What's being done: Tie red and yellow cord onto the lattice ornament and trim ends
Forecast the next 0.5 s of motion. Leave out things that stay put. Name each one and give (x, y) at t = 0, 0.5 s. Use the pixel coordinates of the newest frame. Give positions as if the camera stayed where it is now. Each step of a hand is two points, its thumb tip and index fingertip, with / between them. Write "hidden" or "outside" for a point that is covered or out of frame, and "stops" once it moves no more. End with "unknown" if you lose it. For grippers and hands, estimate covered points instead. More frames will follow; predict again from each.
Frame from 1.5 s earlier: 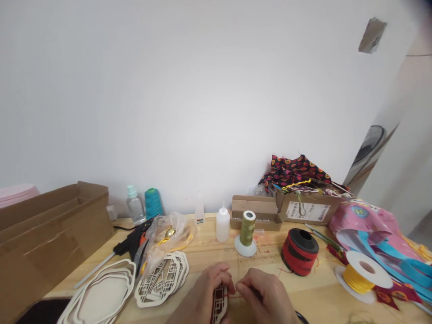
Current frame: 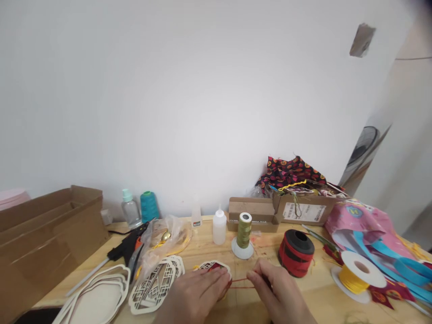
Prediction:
wooden lattice ornament with red backing: (214, 274) (221, 263)
thin red cord: (240, 280) (250, 265)
left hand: (219, 291)/(231, 276) (232, 275)/(239, 264)
right hand: (250, 269)/(260, 290) (263, 256)/(269, 272)

